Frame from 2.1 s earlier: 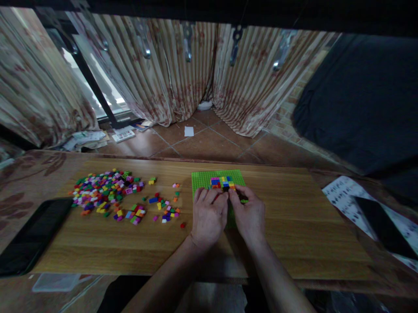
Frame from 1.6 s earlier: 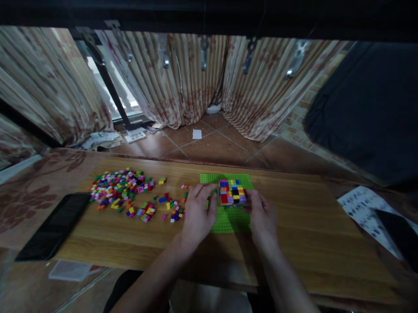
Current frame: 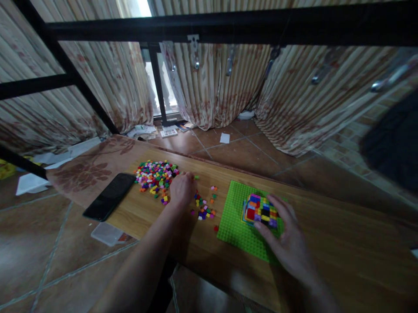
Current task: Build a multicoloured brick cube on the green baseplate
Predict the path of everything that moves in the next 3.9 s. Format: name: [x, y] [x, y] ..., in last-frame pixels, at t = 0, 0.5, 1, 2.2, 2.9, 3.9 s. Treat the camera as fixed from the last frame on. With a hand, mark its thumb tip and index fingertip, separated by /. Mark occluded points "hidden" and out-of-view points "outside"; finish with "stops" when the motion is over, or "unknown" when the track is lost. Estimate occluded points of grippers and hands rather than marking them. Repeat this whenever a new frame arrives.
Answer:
green baseplate with multicoloured brick cube: [258, 215] [269, 211] [269, 211] [270, 210] [269, 211] [260, 213]
small yellow brick: hidden [252, 203] hidden [271, 218] [268, 217] [265, 222]
left hand: [192, 180]/[193, 181] [251, 203]/[254, 202] [264, 219]/[269, 209] [262, 212]/[263, 206] [263, 212]/[265, 209] [207, 178]/[208, 173]
right hand: [258, 221]/[267, 197] [284, 214]/[283, 204] [265, 225]/[260, 217] [271, 222]/[270, 218] [272, 216]/[270, 213] [254, 223]/[272, 194]

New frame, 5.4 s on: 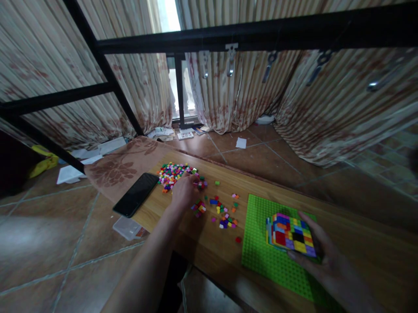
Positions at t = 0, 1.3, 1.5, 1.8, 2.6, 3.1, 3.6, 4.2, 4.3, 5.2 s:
small red brick: hidden [294, 235] [293, 239] [294, 234] [343, 234] [320, 230] [334, 234] [325, 228] [324, 227] [327, 230]
small lavender brick: hidden hidden hidden hidden hidden hidden hidden [285, 216] [289, 221] [295, 234]
left hand: [196, 185]/[201, 184] [294, 239]/[293, 227] [297, 241]/[294, 230] [294, 235]/[291, 227] [235, 192]/[236, 190] [201, 189]/[203, 188] [208, 182]/[209, 183] [291, 224]/[288, 218] [296, 229]/[293, 223] [294, 237]/[302, 234]
right hand: [288, 247]/[297, 215] [291, 241]/[290, 230] [295, 240]/[290, 238] [295, 235]/[292, 233] [347, 236]/[344, 234] [324, 233]/[326, 229] [329, 236]/[335, 230] [328, 232]/[325, 222] [319, 233]/[322, 220] [326, 236]/[325, 229]

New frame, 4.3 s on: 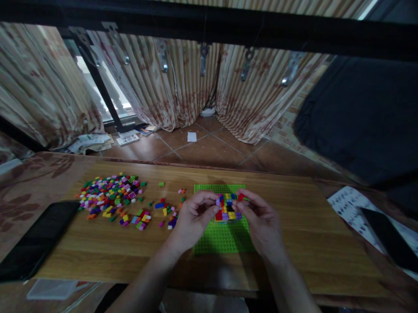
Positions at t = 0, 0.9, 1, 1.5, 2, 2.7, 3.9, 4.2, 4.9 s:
small red brick: [241, 197] [243, 198] [244, 198] [245, 198] [248, 197] [242, 200] [219, 207] [219, 208] [219, 210]
small lavender brick: [217, 202] [226, 210] [227, 210] [225, 208] [226, 214] stops
left hand: [222, 207]/[221, 202] [226, 213]/[230, 208] [225, 212]/[230, 206] [224, 211]/[228, 203] [220, 207]/[222, 195] [223, 205]/[219, 193] [215, 204]/[215, 197] stops
right hand: [238, 202]/[240, 191] [243, 203]/[243, 197] [244, 203]/[243, 197] [245, 201]/[246, 195] [248, 198]/[248, 195] [242, 200]/[242, 197] [226, 210]/[220, 204] [226, 211]/[221, 204] [235, 205]/[235, 196]

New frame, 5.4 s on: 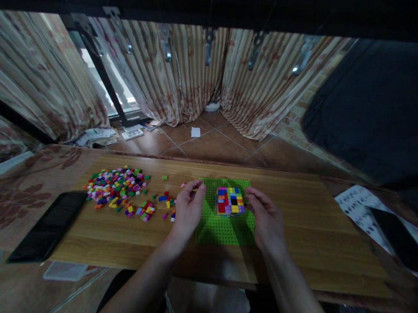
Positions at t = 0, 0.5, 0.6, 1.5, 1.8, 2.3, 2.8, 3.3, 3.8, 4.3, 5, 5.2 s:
small lime green brick: [165, 177] [165, 177] [165, 177] [222, 198] [224, 197] stops
left hand: [207, 186]/[206, 183] [151, 184]/[157, 172] [159, 185]/[166, 175] [219, 200]/[226, 201] [222, 199]/[228, 200] [223, 200]/[229, 200] [224, 200]/[220, 193] [224, 197]/[220, 195] [175, 185]/[178, 183] [143, 210]/[145, 208] [144, 206]/[147, 206] [143, 199]/[147, 201]
right hand: [249, 194]/[247, 190] [224, 214]/[231, 185] [225, 211]/[231, 186] [243, 196]/[246, 186] [245, 196]/[246, 186] [233, 197]/[236, 186] [228, 196]/[234, 185] [230, 194]/[235, 186] [224, 207]/[233, 186] [228, 203]/[238, 182] [234, 199]/[239, 186] [238, 196]/[243, 184]

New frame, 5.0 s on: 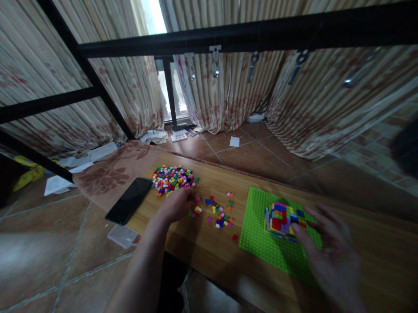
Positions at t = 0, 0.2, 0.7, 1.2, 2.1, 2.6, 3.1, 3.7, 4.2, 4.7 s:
small red brick: hidden [198, 194] [258, 225] [265, 222] [272, 224] [275, 225] [298, 220] [280, 216] [286, 215] [286, 215]
small pink brick: hidden hidden [265, 228] [259, 221] [249, 211] hidden hidden hidden hidden hidden
small light green brick: hidden hidden hidden hidden [245, 216] [254, 218] [265, 221] [266, 223] hidden hidden
left hand: [192, 203]/[194, 203] [194, 196]/[196, 199] [261, 226]/[260, 230] [270, 222]/[262, 228] [251, 208]/[250, 215] [275, 226]/[277, 232] [267, 209]/[264, 215] [269, 215]/[268, 218] [276, 217]/[275, 220] [274, 216]/[274, 218]
right hand: [296, 223]/[301, 210] [302, 222]/[309, 209] [259, 231]/[256, 220] [265, 225]/[261, 222] [251, 221]/[247, 214] [273, 229]/[272, 227] [304, 225]/[299, 222] [285, 222]/[278, 215] [299, 219]/[306, 209] [295, 215]/[301, 205]

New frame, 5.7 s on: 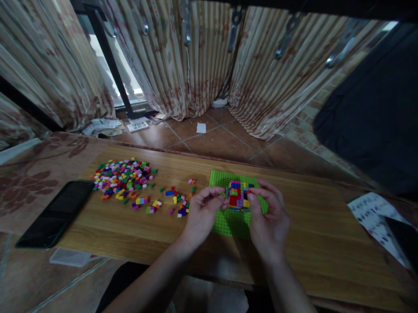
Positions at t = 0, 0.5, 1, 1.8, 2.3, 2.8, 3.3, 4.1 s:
small pink brick: hidden [256, 189] [254, 190] [251, 188] [251, 188] [256, 192] [241, 198] [240, 198]
small light green brick: hidden [225, 192] [232, 194] [235, 192] stops
left hand: [226, 197]/[226, 193] [231, 195]/[229, 189] [235, 196]/[238, 194] [239, 197]/[235, 192] stops
right hand: [252, 194]/[248, 192] [260, 193]/[256, 190] [256, 191]/[253, 189] [254, 193]/[248, 192] [253, 193]/[248, 192] [259, 192]/[256, 191] [247, 199]/[240, 196] [241, 200]/[238, 196]

